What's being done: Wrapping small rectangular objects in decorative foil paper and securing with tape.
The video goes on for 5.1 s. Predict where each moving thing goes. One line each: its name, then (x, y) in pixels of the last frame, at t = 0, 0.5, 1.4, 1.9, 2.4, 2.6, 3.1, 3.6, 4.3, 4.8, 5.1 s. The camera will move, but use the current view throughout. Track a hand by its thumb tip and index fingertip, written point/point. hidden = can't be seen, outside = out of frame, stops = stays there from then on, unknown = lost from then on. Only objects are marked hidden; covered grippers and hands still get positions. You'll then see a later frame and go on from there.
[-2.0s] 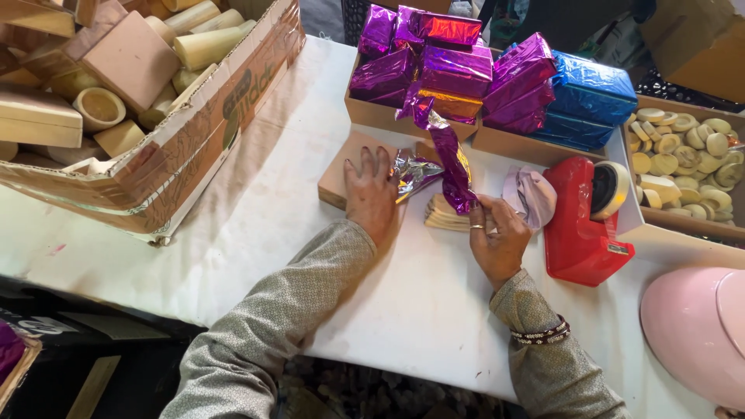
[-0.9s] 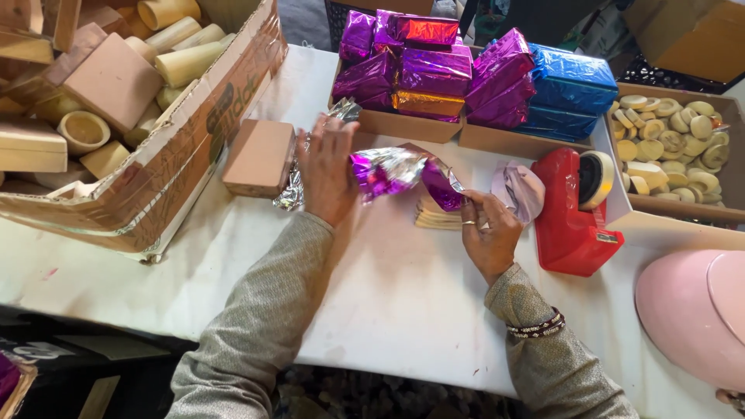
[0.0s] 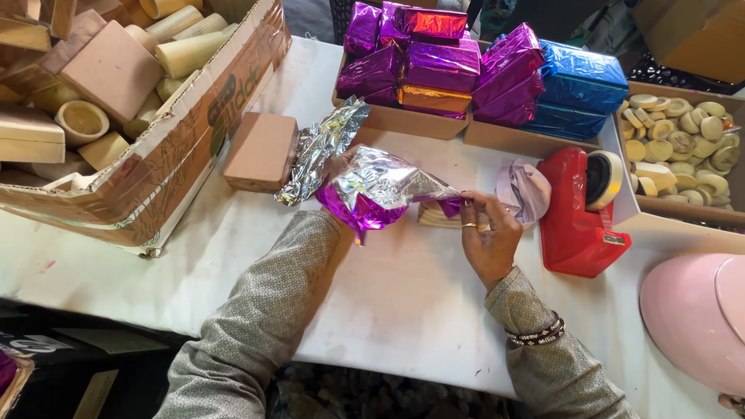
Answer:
purple and silver foil sheet: (378, 186) (383, 187) (400, 153) (411, 206) (424, 188) (415, 179) (421, 230) (416, 209) (432, 224) stops
stack of thin wooden pieces: (438, 215) (445, 213) (458, 208) (472, 188) (499, 185) (501, 185) (510, 195) stops
left hand: (384, 178)/(375, 170) (350, 141)/(374, 137) (376, 156)/(379, 149) (388, 193)/(387, 175) (407, 207)/(418, 170) (414, 250)/(426, 207) (428, 247)/(429, 225) (414, 228)/(416, 190) (408, 215)/(404, 186) (373, 179)/(367, 168) (396, 197)/(390, 181)
right hand: (464, 202)/(467, 194) (459, 204)/(459, 199) (442, 220)/(454, 190) (463, 197)/(488, 176) (491, 189)/(514, 171) (493, 193)/(520, 174) (427, 226)/(435, 203) (426, 232)/(430, 201) (418, 234)/(425, 200) stops

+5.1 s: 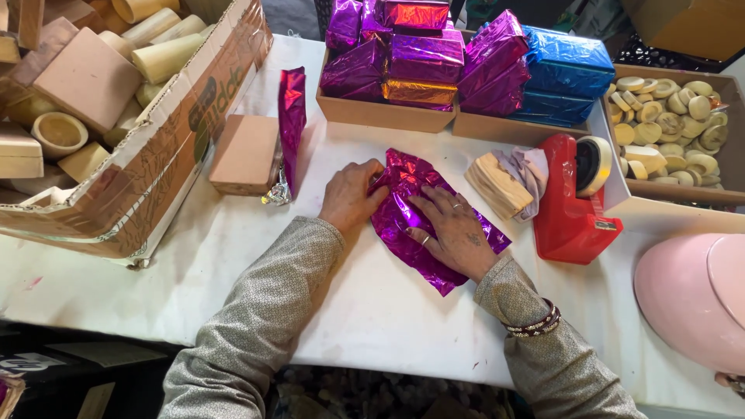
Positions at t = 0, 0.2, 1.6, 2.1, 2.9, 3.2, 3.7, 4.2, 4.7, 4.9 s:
purple and silver foil sheet: (426, 216) (426, 217) (427, 222) (420, 230) (413, 225) (420, 229) (414, 225) (420, 227) (414, 223) (413, 222)
left hand: (385, 193)/(379, 177) (387, 186)/(388, 169) (385, 193)/(390, 179) (394, 190)/(393, 172) (358, 155)/(352, 141) (391, 191)/(397, 167) (364, 160)/(359, 139) (376, 180)/(373, 161) (355, 153)/(346, 135) (355, 150)/(352, 142)
right hand: (410, 233)/(414, 198) (411, 233)/(413, 195) (409, 234)/(411, 202) (405, 244)/(402, 213) stops

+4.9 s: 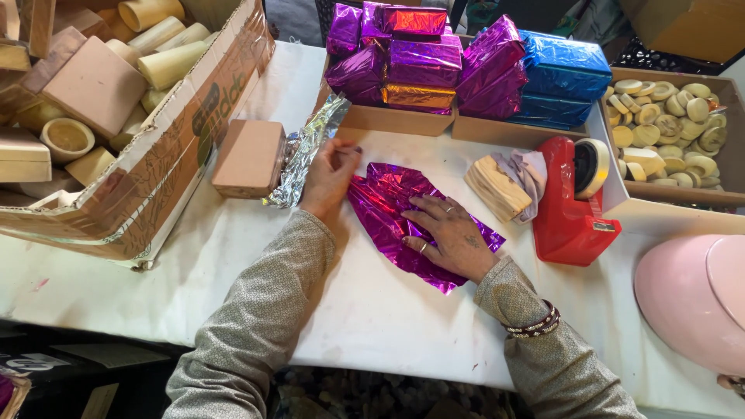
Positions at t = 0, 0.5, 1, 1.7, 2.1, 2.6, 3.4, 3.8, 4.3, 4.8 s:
purple and silver foil sheet: (413, 223) (410, 235) (405, 236) (404, 228) (398, 222) (414, 211) (421, 203) stops
left hand: (356, 152)/(352, 144) (393, 207)/(400, 187) (385, 195)/(392, 174) (372, 171)/(376, 156) (362, 162)/(364, 150) (366, 160)/(366, 146) (385, 191)/(372, 173) (377, 175)/(376, 158) (355, 161)/(343, 133) (397, 219)/(400, 187)

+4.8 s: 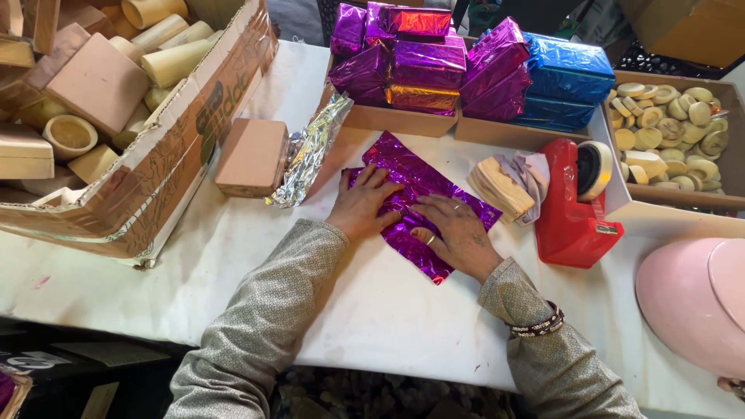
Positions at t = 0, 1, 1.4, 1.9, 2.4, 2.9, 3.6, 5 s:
purple and silver foil sheet: (417, 203) (411, 202) (427, 194) (422, 189) (428, 184) (433, 185) (410, 190) (409, 162)
left hand: (397, 219)/(400, 187) (398, 222)/(392, 178) (408, 237)/(415, 202) (401, 211)/(407, 181) (404, 234)/(404, 190) (404, 203)/(401, 188) (399, 214)/(398, 180) (369, 158)/(389, 156)
right hand: (412, 237)/(414, 207) (408, 241)/(409, 210) (422, 226)/(428, 200) (411, 239)/(414, 209) (417, 227)/(425, 196) (414, 233)/(422, 201) (412, 234)/(412, 200) (444, 199)/(442, 174)

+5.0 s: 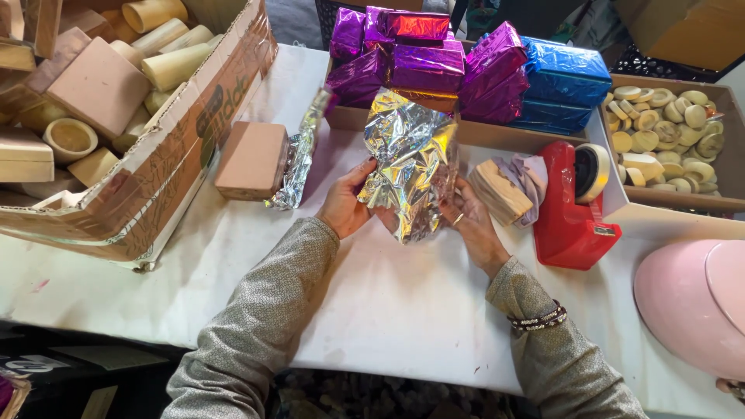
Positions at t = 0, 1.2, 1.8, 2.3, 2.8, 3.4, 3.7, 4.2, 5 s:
purple and silver foil sheet: (409, 163) (374, 190) (368, 186) (367, 175) (368, 176) (396, 180) (407, 176) (394, 188) (401, 194)
left hand: (369, 159)/(389, 157) (411, 234)/(417, 199) (417, 241)/(420, 218) (425, 239)/(414, 217) (426, 226)/(427, 212) (428, 246)/(434, 239) (428, 247)/(438, 241) (429, 259)/(428, 255) (408, 227)/(409, 201)
right hand: (444, 199)/(442, 175) (449, 204)/(449, 208) (444, 205)/(437, 210) (441, 211)/(437, 214) (443, 208)/(439, 214) (445, 205)/(439, 204) (457, 197)/(454, 195) (448, 210)/(445, 203) (418, 234)/(431, 218)

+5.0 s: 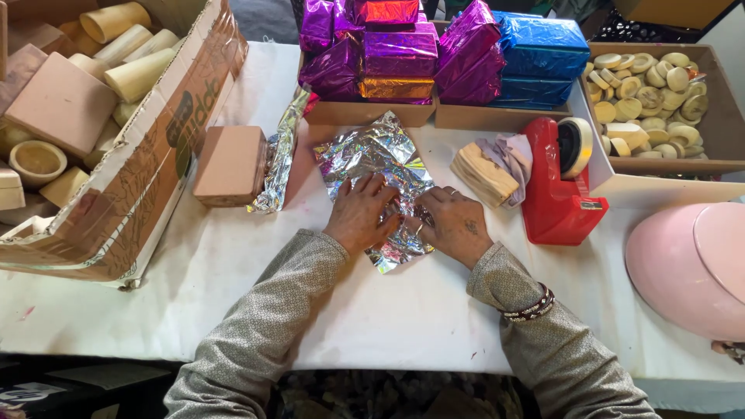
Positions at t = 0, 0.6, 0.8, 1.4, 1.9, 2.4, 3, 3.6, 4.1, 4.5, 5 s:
purple and silver foil sheet: (384, 186) (399, 192) (402, 194) (408, 194) (400, 189) (400, 189) (400, 189) (400, 189) (400, 189) (400, 189) (399, 180)
stack of thin wooden pieces: (484, 175) (484, 175) (484, 175) (479, 159) (409, 197) (409, 207) (407, 214) (415, 192) (409, 200) (406, 204) (403, 201)
left hand: (394, 219)/(393, 193) (398, 228)/(397, 193) (397, 221)/(400, 194) (406, 242)/(409, 205) (401, 222)/(389, 158) (404, 232)/(403, 181) (400, 244)/(410, 186) (395, 221)/(394, 189) (404, 222)/(392, 165) (398, 226)/(403, 179) (414, 283)/(402, 256)
right hand: (404, 225)/(417, 208) (413, 221)/(417, 190) (414, 218)/(420, 196) (470, 176)/(488, 148) (429, 218)/(413, 184) (415, 220)/(411, 194) (405, 231)/(405, 196) (418, 217)/(426, 175) (413, 219)/(418, 182) (412, 226)/(408, 184) (415, 225)/(407, 189)

